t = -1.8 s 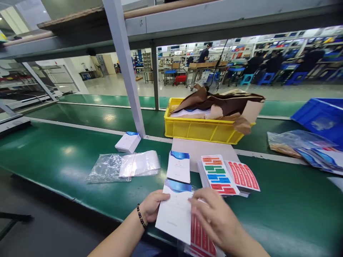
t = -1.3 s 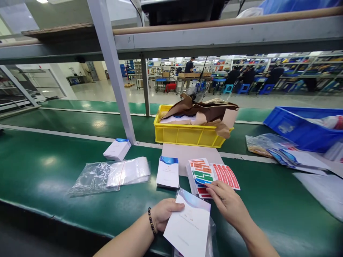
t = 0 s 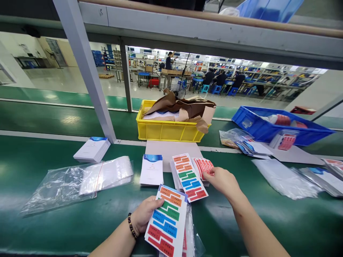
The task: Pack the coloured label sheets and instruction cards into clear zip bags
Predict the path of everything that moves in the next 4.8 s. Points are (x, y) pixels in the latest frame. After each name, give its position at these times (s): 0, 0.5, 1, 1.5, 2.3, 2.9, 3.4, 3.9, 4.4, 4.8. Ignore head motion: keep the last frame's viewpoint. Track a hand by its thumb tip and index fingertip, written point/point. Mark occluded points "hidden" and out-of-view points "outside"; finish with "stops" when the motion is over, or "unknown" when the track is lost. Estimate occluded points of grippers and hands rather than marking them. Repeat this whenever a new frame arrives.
white and blue instruction card: (181, 232) (181, 226) (163, 184) (177, 196) hidden hidden hidden hidden hidden hidden
multicoloured label sheet: (166, 220) (165, 216) (157, 212) (171, 202) hidden hidden hidden hidden hidden hidden
red label sheet: (205, 168) (214, 172) (170, 212) (172, 230) (188, 222) (181, 230) (178, 248) outside (177, 235) (173, 226)
clear zip bag: (198, 243) (198, 243) (198, 243) (198, 243) outside hidden hidden hidden (182, 245) (176, 228)
left hand: (165, 200)/(174, 204) (164, 197)/(172, 201) (159, 189)/(169, 199) (170, 217)/(177, 218) (175, 238)/(183, 236) (169, 242)/(179, 228) (168, 241)/(170, 248) (180, 245)/(181, 249) outside/(182, 220) outside/(175, 219)
right hand: (205, 172)/(211, 179) (218, 167)/(221, 168) (177, 204)/(183, 215) (187, 215)/(182, 211) (202, 222)/(191, 209) (200, 241)/(189, 228) (198, 239)/(193, 244) (193, 244)/(188, 253) (182, 234)/(174, 217) (164, 234)/(163, 204)

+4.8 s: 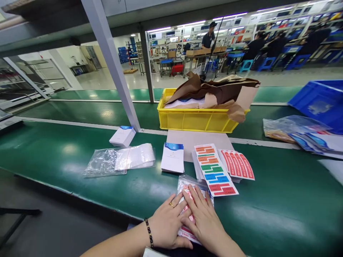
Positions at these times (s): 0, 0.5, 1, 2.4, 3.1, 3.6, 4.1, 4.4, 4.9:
clear zip bag: hidden (141, 155) (160, 174) (164, 197) (168, 197) (168, 208) (164, 202) hidden hidden
white and blue instruction card: (173, 157) (173, 157) (173, 157) (173, 157) (173, 157) (173, 157) (172, 161) (170, 202) (196, 200)
multicoloured label sheet: (215, 170) (215, 170) (215, 170) (215, 170) (215, 170) (215, 170) (215, 170) (215, 170) (209, 178)
left hand: (194, 247)/(196, 208) (146, 157)/(142, 157) (155, 176)/(155, 180) (180, 192)/(179, 200) (173, 194)/(168, 207) (162, 201)/(160, 202) (152, 175)/(165, 184) (167, 197)/(177, 190) (191, 175)/(208, 185)
right hand: (184, 218)/(184, 192) (190, 212)/(188, 192) unknown

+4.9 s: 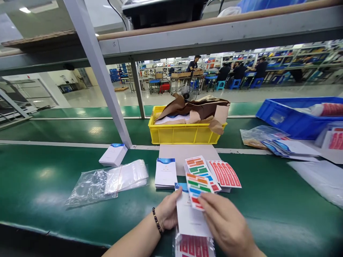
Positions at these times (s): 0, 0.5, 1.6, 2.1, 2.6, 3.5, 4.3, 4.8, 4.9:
clear zip bag: hidden hidden hidden hidden (191, 224) (182, 237) (184, 231) (188, 230) (192, 232)
white and blue instruction card: (190, 216) (174, 187) (174, 197) (175, 188) (209, 166) hidden hidden hidden hidden
multicoloured label sheet: (199, 190) (188, 210) (184, 182) (188, 187) (224, 174) (189, 223) (189, 214) hidden hidden
red label sheet: (226, 173) (226, 173) (187, 204) (188, 213) (209, 189) (178, 244) (182, 238) (188, 236) (194, 239)
left hand: (183, 189)/(200, 198) (187, 203)/(194, 197) (178, 188)/(193, 193) (188, 205)/(194, 197) (188, 210)/(190, 211) (186, 205)/(188, 207) (186, 202)/(185, 204) (182, 196)/(182, 187) (175, 189)/(177, 183)
right hand: (208, 210)/(199, 200) (202, 224)/(195, 210) (197, 230)/(184, 218) (204, 204)/(201, 194) (219, 191)/(218, 188) (198, 215)/(193, 213) (192, 204)/(195, 210) (193, 208)/(189, 197) (188, 219)/(184, 201)

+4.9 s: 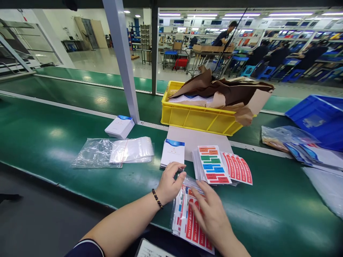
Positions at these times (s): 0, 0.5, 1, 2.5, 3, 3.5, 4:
clear zip bag: (197, 216) (217, 244) stops
red label sheet: (198, 223) (204, 236) stops
clear zip bag: hidden hidden (136, 149) (164, 200) (164, 200) (178, 201) (176, 214)
left hand: (186, 174)/(188, 168) (176, 172)/(180, 167) (141, 149)/(138, 152) (186, 200)/(183, 209) (184, 198)/(181, 207) (181, 198)/(175, 209) (173, 218)/(171, 213)
right hand: (192, 202)/(191, 186) (176, 211)/(178, 186) (180, 201)/(177, 188) (187, 204)/(181, 208) (187, 203)/(180, 202) (189, 201)/(187, 191) (189, 219)/(194, 226)

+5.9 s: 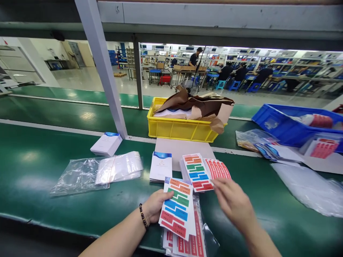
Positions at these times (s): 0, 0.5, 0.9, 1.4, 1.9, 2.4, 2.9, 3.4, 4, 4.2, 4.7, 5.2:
clear zip bag: (210, 240) (210, 240) (210, 240) (210, 240) (196, 228) (185, 217) (183, 214) (177, 222) (174, 221) (173, 223) (178, 223) (183, 220)
white and blue instruction card: (190, 218) (190, 221) (166, 180) (170, 183) (193, 230) (221, 180) (201, 186) hidden hidden hidden hidden hidden
multicoloured label sheet: (176, 207) (176, 208) (176, 181) (180, 187) (177, 187) (209, 166) (184, 178) hidden hidden hidden hidden hidden
red label sheet: (219, 171) (218, 171) (177, 202) (177, 212) (177, 212) (195, 178) (182, 199) (174, 228) (171, 226) (168, 228) (176, 225) (183, 227)
left hand: (174, 194)/(181, 196) (174, 194)/(181, 195) (170, 186)/(180, 192) (176, 201)/(183, 198) (179, 209)/(185, 203) (179, 209)/(183, 213) (177, 204)/(179, 205) (174, 198)/(174, 190) (173, 194)/(172, 194) (173, 193)/(171, 196) (174, 194)/(174, 189) (161, 185)/(165, 182)
right hand: (213, 192)/(207, 184) (225, 181)/(219, 177) (180, 227)/(171, 216) (194, 193)/(193, 186) (190, 191)/(190, 185) (212, 177)/(211, 173) (194, 188)/(192, 176) (185, 200)/(181, 193) (181, 194)/(183, 202) (179, 196)/(181, 203) (181, 195)/(178, 191) (164, 238)/(164, 205)

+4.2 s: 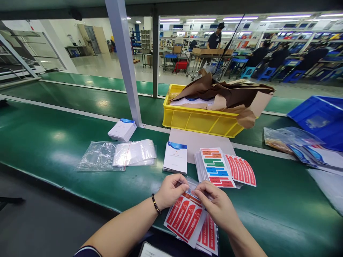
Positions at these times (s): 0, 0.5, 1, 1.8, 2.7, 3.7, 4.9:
clear zip bag: (187, 213) (192, 214) (197, 212) stops
red label sheet: (184, 218) (191, 216) (198, 220) stops
clear zip bag: hidden hidden hidden (139, 154) (164, 202) (169, 207) (172, 213)
left hand: (190, 186)/(188, 188) (190, 186)/(191, 181) (179, 176)/(183, 173) (145, 158)/(144, 163) (184, 202)/(178, 209) (187, 192)/(187, 207) (190, 206)/(186, 216)
right hand: (197, 189)/(198, 196) (199, 189)/(195, 184) (177, 225)/(177, 194) (190, 211)/(187, 201) (187, 199)/(182, 187) (189, 213)/(182, 197) (196, 202)/(198, 214)

